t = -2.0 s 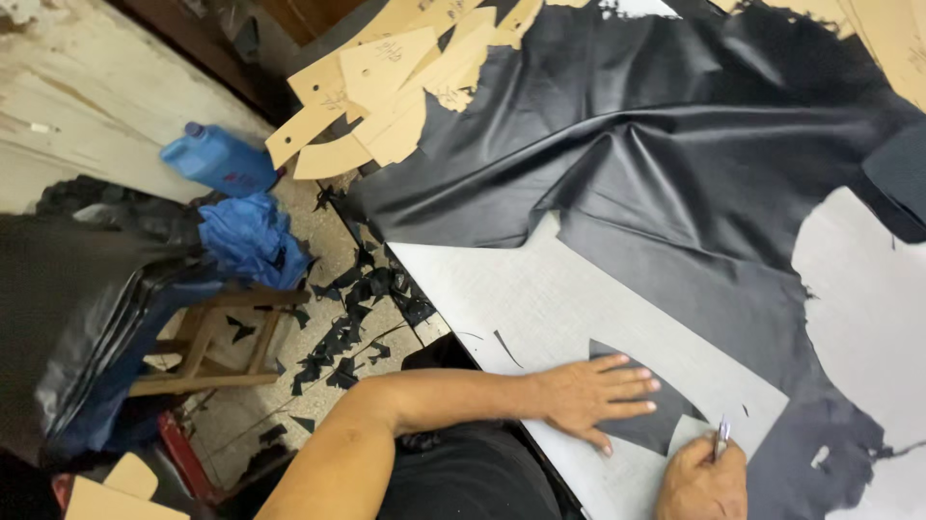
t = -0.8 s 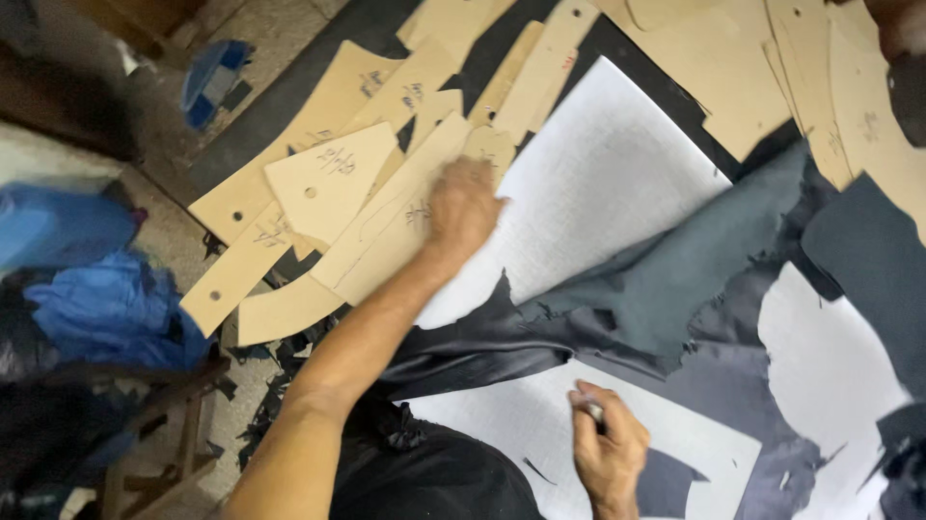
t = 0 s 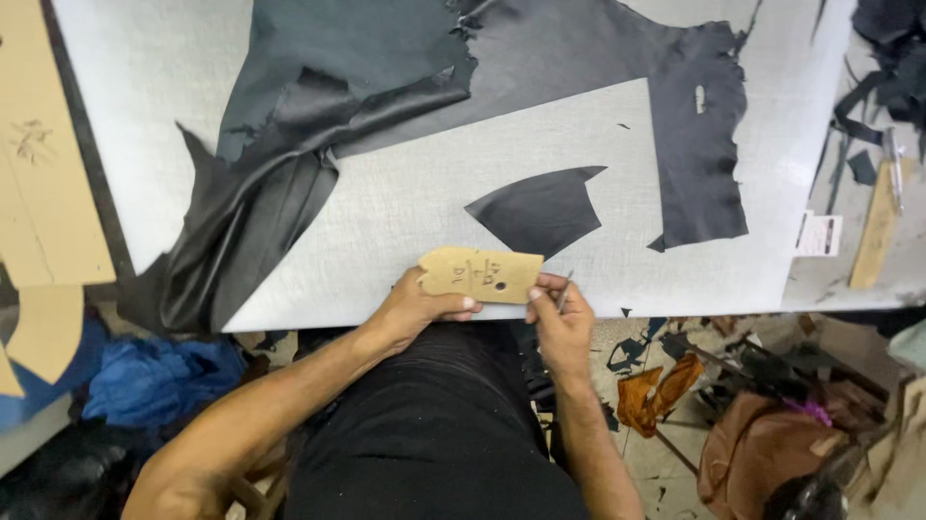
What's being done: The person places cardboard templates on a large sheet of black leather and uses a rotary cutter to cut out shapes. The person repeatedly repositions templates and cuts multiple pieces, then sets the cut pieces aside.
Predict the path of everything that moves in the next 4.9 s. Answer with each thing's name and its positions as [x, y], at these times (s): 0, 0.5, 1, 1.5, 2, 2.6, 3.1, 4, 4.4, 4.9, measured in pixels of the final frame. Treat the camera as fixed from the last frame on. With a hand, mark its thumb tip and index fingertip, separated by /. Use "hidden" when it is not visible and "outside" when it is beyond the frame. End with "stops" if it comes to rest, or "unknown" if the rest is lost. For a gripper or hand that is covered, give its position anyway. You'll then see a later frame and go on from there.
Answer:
metal cutting knife: [563, 290] [592, 196] [577, 246] [608, 240] [502, 198] [517, 189] [615, 181] [513, 245] [515, 251] [510, 268]
small tag-shaped cardboard template: [482, 274] [523, 205] [526, 206] [533, 207] [512, 211] [521, 210] [537, 206] [568, 209] [571, 213] [571, 220]
left hand: [473, 302]/[478, 281] [492, 257]/[485, 216] [497, 249]/[489, 214] [501, 256]/[486, 214] [597, 291]/[556, 221] [597, 294]/[559, 225] [573, 253]/[562, 202] [543, 200]/[566, 195] [546, 212]/[567, 202] [548, 208]/[571, 204]
right hand: [532, 289]/[532, 277] [578, 208]/[578, 193] [580, 244]/[573, 223] [595, 242]/[604, 209] [535, 208]/[508, 195] [561, 197]/[533, 178] [620, 199]/[619, 177] [538, 257]/[529, 241] [534, 254]/[521, 231] [506, 286]/[513, 270]

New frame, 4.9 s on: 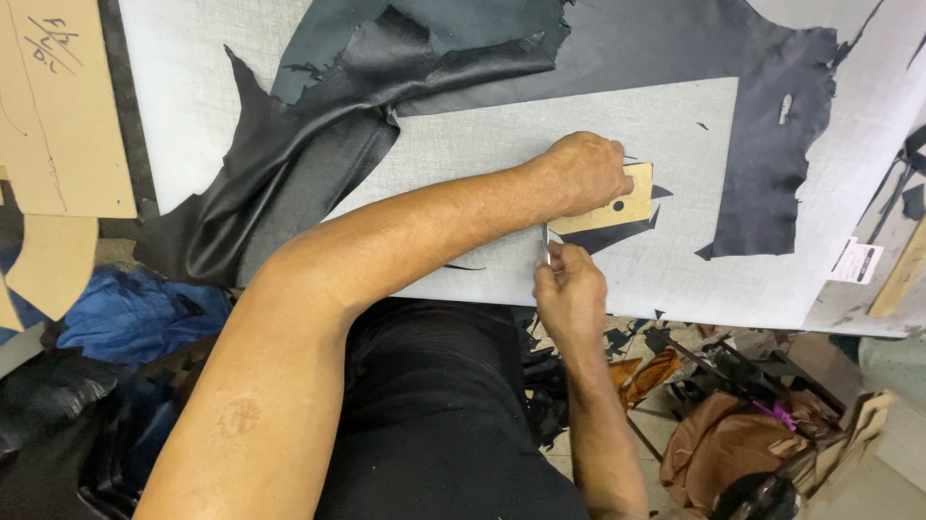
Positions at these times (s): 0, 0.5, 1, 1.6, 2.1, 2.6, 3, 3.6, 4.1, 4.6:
metal cutting knife: [548, 246] [542, 235] [545, 236] [538, 242] [563, 233] [666, 204] [630, 182] [661, 186] [628, 188] [656, 255]
small tag-shaped cardboard template: [611, 202] [610, 200] [610, 199] [610, 199] [604, 197] [596, 189] [492, 30] [456, 42] stops
left hand: [592, 187]/[615, 186] [607, 186]/[613, 182] [594, 186]/[615, 185] [593, 189]/[612, 187] [581, 185]/[611, 182] [552, 187]/[599, 177] [475, 87]/[500, 33] [599, 205]/[605, 174] [614, 193]/[622, 166] [511, 184]/[516, 165]
right hand: [543, 263]/[550, 248] [537, 254]/[543, 235] [536, 250]/[544, 234] [531, 258]/[539, 244] [592, 249]/[575, 229] [709, 211]/[687, 198] [617, 194]/[638, 182] [664, 210]/[671, 183] [628, 212]/[637, 181] [692, 279]/[676, 255]

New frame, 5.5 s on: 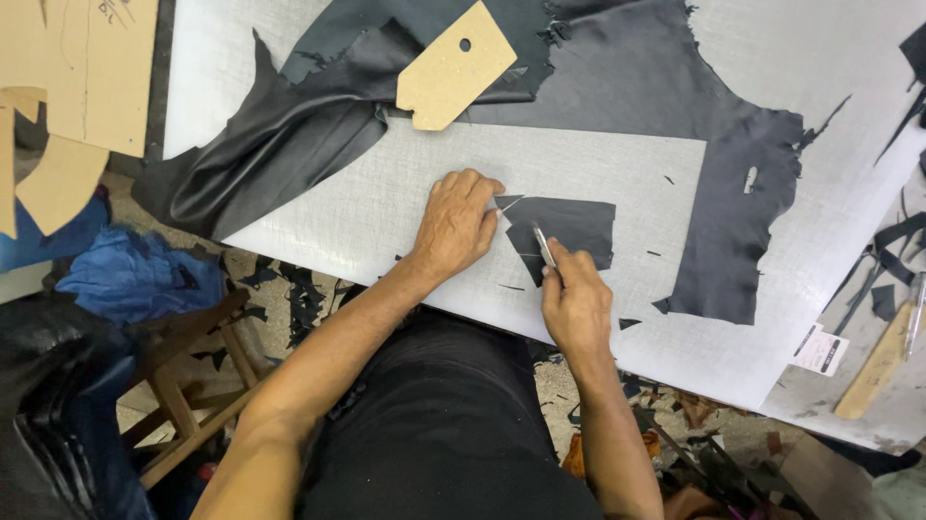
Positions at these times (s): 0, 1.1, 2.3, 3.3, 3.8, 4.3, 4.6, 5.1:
small black leather piece: [567, 228] [567, 228] [567, 228] [748, 273] [870, 353] stops
metal cutting knife: [544, 247] [543, 238] [696, 277] [731, 295] [723, 379] [681, 356] [683, 351] [703, 300]
small tag-shaped cardboard template: [454, 66] [454, 66] [454, 66] [454, 66] [445, 66] [843, 319] stops
left hand: [496, 215]/[500, 192] [495, 209]/[502, 183] [516, 203]/[515, 193] [512, 245]/[520, 164] [403, 82]/[392, 63] [809, 204]/[846, 200] [554, 173]/[580, 120] [573, 439]/[604, 418]
right hand: [551, 266]/[553, 237] [550, 258]/[549, 228] [672, 266]/[683, 269] [731, 274]/[717, 272] [727, 360]/[728, 356] [699, 343]/[706, 341] [697, 341]/[702, 336] [690, 299]/[699, 298]

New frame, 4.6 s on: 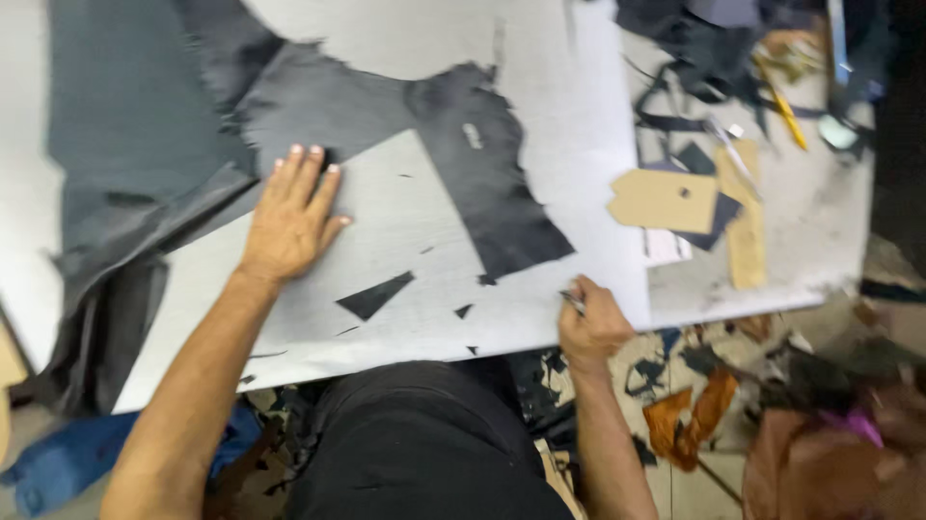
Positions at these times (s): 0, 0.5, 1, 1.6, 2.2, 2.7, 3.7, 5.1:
large black leather hide: [260, 137] [260, 137] [266, 158] [171, 190] [241, 321] [306, 285] [304, 279] [313, 178]
metal cutting knife: [573, 300] [557, 246] [576, 288] [578, 210] [452, 200] [499, 218] [485, 242] [491, 158]
left hand: [351, 216]/[339, 165] [501, 438]/[530, 401] [128, 234]/[61, 208] outside [245, 379]/[230, 391] [330, 300]/[292, 242] [422, 326]/[417, 254] [248, 157]/[227, 159]
right hand: [580, 284]/[583, 277] [545, 251]/[555, 245] [559, 289]/[576, 283] [538, 222]/[546, 212] [431, 221]/[441, 204] [470, 226]/[490, 235] [487, 246]/[495, 239] [454, 161]/[468, 152]

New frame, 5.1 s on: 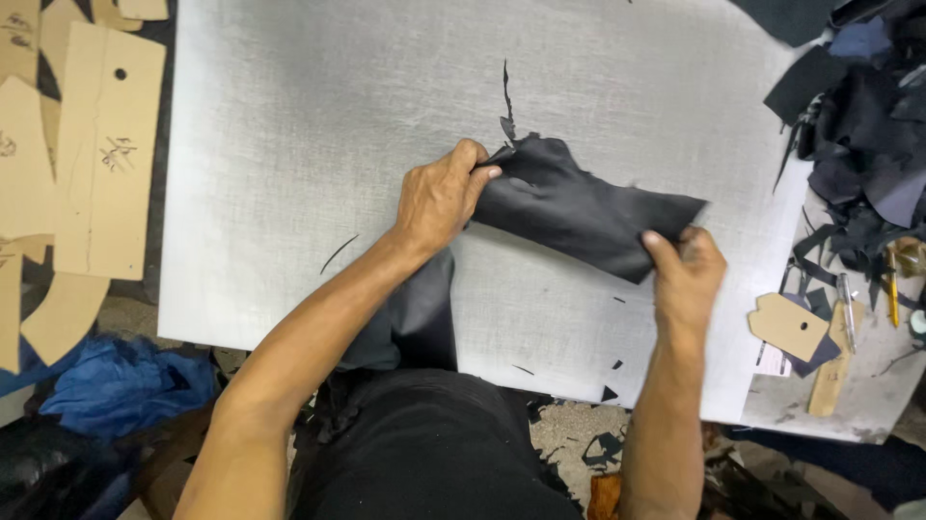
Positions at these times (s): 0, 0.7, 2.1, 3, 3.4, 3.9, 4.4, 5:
large black leather hide: [506, 195] [517, 220] [487, 189] [487, 189] [487, 189] [487, 189] [481, 206] [477, 196]
metal cutting knife: [686, 246] [641, 251] hidden [670, 275] [660, 282] [656, 282] [665, 272] [637, 265]
long rectangular cardboard template: [109, 152] [109, 152] [109, 152] [130, 112] [252, 160] [393, 158] [383, 155] [383, 155]
left hand: [500, 165]/[480, 159] [505, 268]/[517, 197] outside [187, 178]/[114, 140] [287, 227]/[246, 152] [374, 234]/[367, 201] [379, 369]/[344, 338] [358, 320]/[356, 315]
right hand: [646, 234]/[663, 232] [618, 247]/[645, 237] unknown

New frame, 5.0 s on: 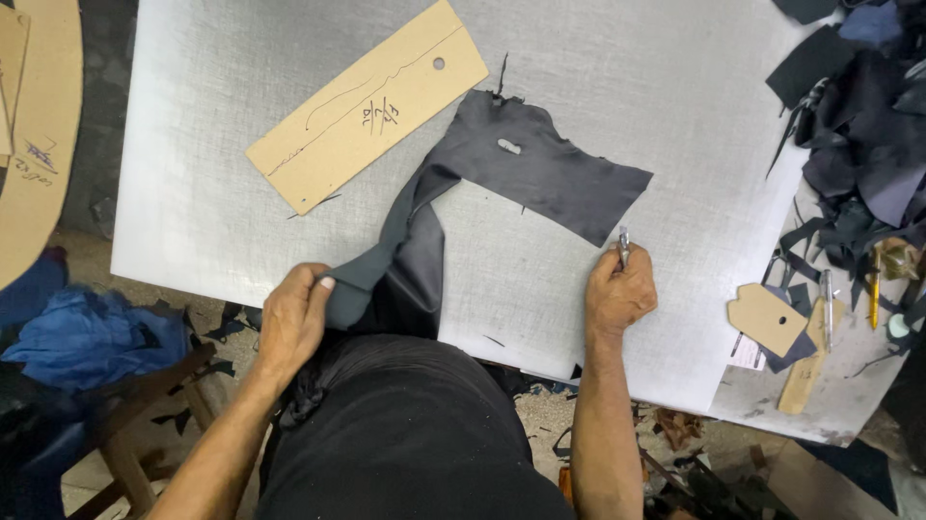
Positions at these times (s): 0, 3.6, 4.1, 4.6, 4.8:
metal cutting knife: [624, 250] hidden [628, 258] [615, 272] [558, 309]
tapered four-sided cardboard template: hidden [36, 18] outside [154, 76] [452, 273]
left hand: [328, 280]/[327, 275] [104, 87]/[28, 69] [4, 108]/outside [107, 114]/[82, 87] [397, 253]/[405, 234]

